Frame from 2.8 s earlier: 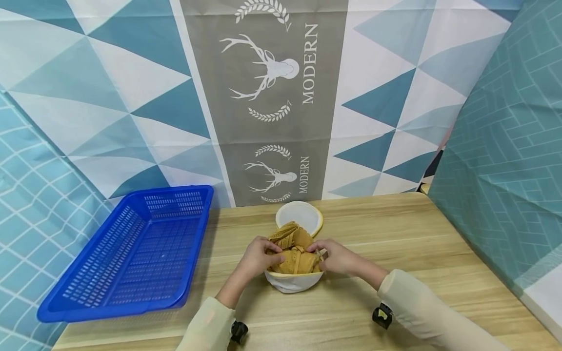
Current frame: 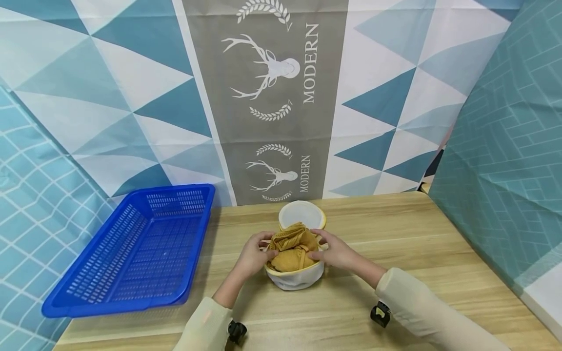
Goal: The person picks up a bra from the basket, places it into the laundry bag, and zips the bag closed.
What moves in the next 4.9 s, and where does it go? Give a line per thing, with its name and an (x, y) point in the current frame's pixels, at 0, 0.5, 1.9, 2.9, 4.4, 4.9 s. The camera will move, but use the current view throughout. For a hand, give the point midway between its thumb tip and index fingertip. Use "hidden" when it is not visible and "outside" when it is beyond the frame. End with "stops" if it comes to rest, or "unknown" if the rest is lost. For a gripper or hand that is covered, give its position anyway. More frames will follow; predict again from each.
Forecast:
mustard yellow bra: (292, 250) (292, 252) (292, 258) (294, 260) (291, 262) (288, 264)
left hand: (272, 246) (272, 247) (281, 246) (283, 252) (282, 254) (267, 246)
right hand: (305, 243) (303, 248) (300, 252) (303, 251) (296, 255) (296, 257)

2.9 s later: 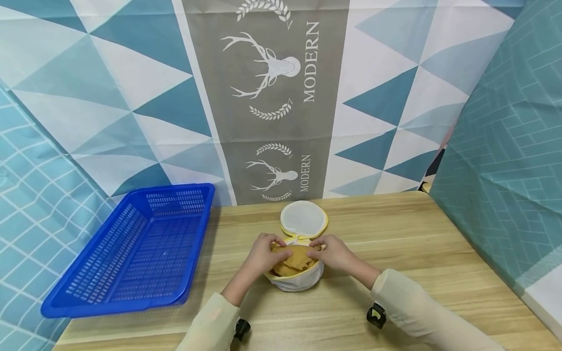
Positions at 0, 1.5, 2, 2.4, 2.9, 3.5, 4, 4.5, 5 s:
left hand: (283, 252) (282, 254) (267, 246) (268, 247) (267, 238) (271, 249) (273, 239) (282, 257) (279, 261)
right hand: (303, 251) (296, 255) (296, 257) (296, 258) (297, 259) (296, 258) (297, 260) (301, 254) (315, 243)

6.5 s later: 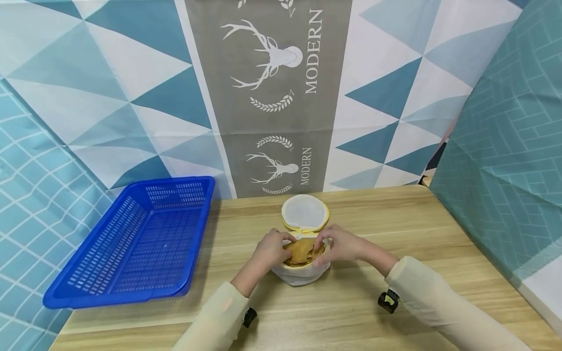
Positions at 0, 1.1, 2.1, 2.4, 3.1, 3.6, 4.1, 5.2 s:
left hand: (288, 250) (289, 246) (282, 230) (273, 233) (273, 227) (271, 218) (281, 226) (272, 222)
right hand: (311, 259) (305, 241) (307, 230) (304, 237) (299, 252) (303, 253) (299, 249) (295, 242)

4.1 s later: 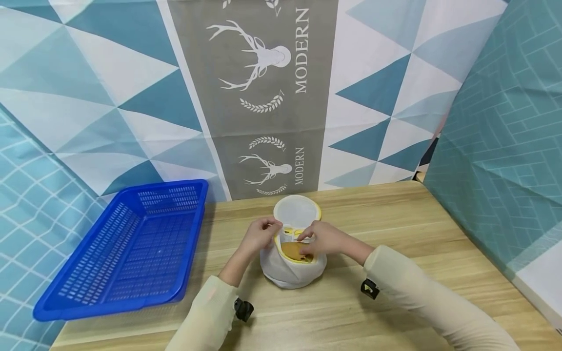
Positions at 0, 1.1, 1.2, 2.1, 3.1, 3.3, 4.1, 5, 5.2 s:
left hand: (276, 227) (266, 223) (267, 224) (281, 237) (284, 250) (283, 252) (283, 237) (278, 230) (277, 232)

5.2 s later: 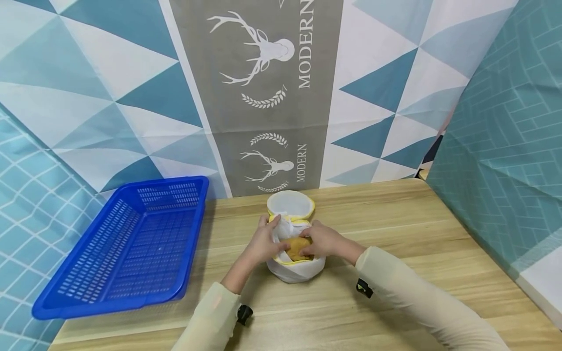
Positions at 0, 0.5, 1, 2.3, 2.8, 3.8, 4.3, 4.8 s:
mustard yellow bra: (298, 248) (296, 249) (296, 245) hidden hidden (296, 230) stops
left hand: (279, 230) (282, 234) (286, 245) (284, 248) (283, 241) (264, 212) (261, 211) (266, 217)
right hand: (295, 249) (297, 239) (311, 222) (301, 238) (300, 229) (310, 211) (323, 208) (322, 213)

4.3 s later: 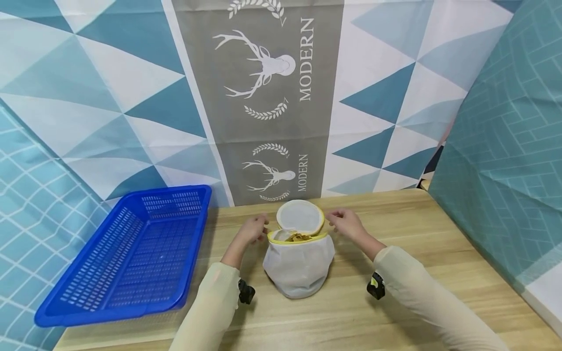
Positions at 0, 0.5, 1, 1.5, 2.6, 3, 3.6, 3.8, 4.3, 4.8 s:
left hand: (262, 219) (267, 225) (271, 231) (271, 231) (274, 229) (272, 223) (271, 223) (270, 222) (268, 218) (267, 215)
right hand: (324, 217) (323, 221) (320, 223) (315, 222) (311, 221) (309, 218) (307, 218) (308, 217) stops

